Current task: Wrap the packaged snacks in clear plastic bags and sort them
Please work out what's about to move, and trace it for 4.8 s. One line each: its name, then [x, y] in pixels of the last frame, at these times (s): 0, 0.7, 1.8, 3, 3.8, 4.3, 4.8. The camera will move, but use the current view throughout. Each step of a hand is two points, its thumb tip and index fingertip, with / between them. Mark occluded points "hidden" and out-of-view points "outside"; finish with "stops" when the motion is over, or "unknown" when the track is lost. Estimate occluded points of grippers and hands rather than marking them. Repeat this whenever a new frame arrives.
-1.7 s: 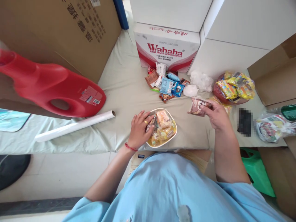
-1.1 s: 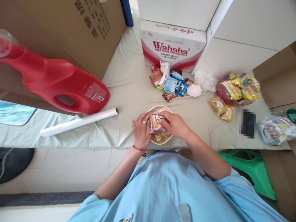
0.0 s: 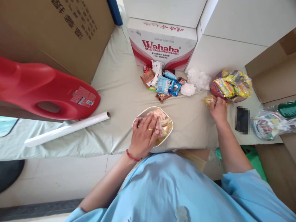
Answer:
brown cocoa snack packet: [153, 127] [148, 127] [158, 134] stops
white bowl of snacks: [157, 126] [157, 126] [157, 126] [158, 138] [156, 139] [157, 133] [158, 132]
yellow snack packet: [209, 101] [205, 104] [149, 119] [153, 124] [155, 123] [156, 118] [160, 115]
left hand: [156, 130]/[157, 115] [162, 135]/[162, 120] [134, 131]/[136, 126] [145, 119]/[145, 121] [154, 150]/[147, 136] [156, 145]/[149, 131] [146, 138]/[146, 144]
right hand: [211, 102]/[216, 97] [206, 104]/[208, 104] [147, 113]/[153, 118] [149, 118]/[145, 107] [159, 122]/[158, 118] [161, 119]/[162, 118] [184, 108]/[181, 107]

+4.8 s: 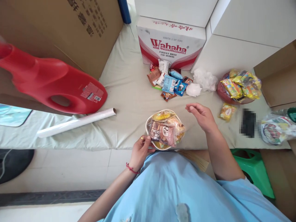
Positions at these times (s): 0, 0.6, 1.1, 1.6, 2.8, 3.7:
yellow snack packet: [227, 112] [227, 112] [226, 112] [257, 103] hidden hidden
left hand: [151, 135]/[150, 141] [160, 144]/[158, 145] [162, 143]/[159, 145] [163, 142]/[159, 144] [162, 142]/[159, 145] [159, 140]/[156, 142]
right hand: [190, 107]/[186, 106] [243, 121]/[240, 122] [227, 113]/[227, 117] [258, 101]/[267, 103] unknown

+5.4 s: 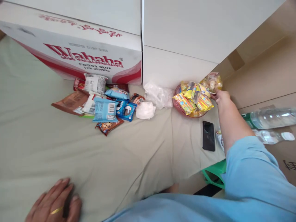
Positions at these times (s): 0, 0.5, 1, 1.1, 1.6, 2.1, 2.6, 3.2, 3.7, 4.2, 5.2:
red bowl of yellow snacks: [192, 100] [192, 100] [192, 100] [192, 100] [203, 102] [213, 94] [211, 85] stops
bundle of folded plastic bags: [146, 110] [146, 110] [146, 110] [146, 110] [146, 110] [146, 110] [146, 110] [146, 110] [147, 112] [141, 163] [144, 102]

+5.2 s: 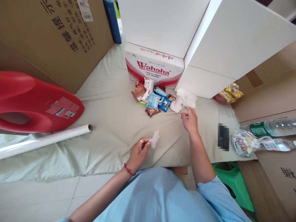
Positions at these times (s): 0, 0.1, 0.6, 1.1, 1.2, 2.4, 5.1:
clear plastic bag: [155, 139] [155, 138] [161, 138] [157, 137] [160, 138] [165, 137] [146, 142]
left hand: [150, 142]/[152, 144] [150, 141]/[151, 143] [158, 141]/[159, 144] [153, 139]/[153, 142] [155, 141]/[156, 143] [148, 134]/[145, 133] [139, 144]/[136, 143]
right hand: [183, 112]/[184, 107] [180, 114]/[178, 113] [172, 137]/[171, 140] [168, 140]/[169, 143] [166, 143]/[167, 143] [173, 140]/[175, 143] unknown

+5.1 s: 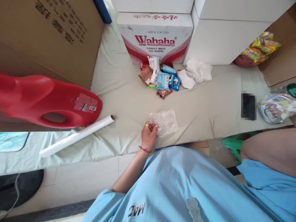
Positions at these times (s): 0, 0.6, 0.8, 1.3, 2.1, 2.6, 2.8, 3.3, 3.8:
clear plastic bag: [165, 122] [170, 116] [172, 110] [182, 111] [181, 111] [181, 104] [180, 102] [177, 104] [179, 112]
left hand: [158, 125]/[155, 125] [166, 121]/[164, 124] [164, 115]/[162, 117] [158, 108]/[156, 111] [157, 100]/[156, 100] [166, 104]/[165, 106] [166, 103]/[164, 107] [154, 93]/[158, 98] [155, 95]/[158, 96]

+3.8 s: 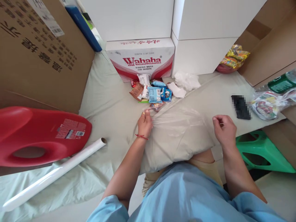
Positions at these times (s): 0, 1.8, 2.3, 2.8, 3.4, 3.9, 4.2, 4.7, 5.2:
clear plastic bag: [176, 123] [174, 125] [175, 127] [177, 126] [176, 127] [175, 128] [174, 120] [171, 116] [176, 114]
light blue snack packet: [154, 94] [154, 94] [154, 94] [165, 106] [175, 117] stops
left hand: [148, 110]/[152, 110] [165, 127]/[164, 117] [165, 127]/[161, 116] [168, 130]/[161, 115] [162, 128]/[160, 117] [157, 141]/[161, 131] [160, 131]/[160, 129] [141, 118]/[142, 118] [167, 119]/[171, 112]
right hand: [211, 120]/[210, 120] [184, 120]/[182, 113] [158, 95]/[156, 87] unknown

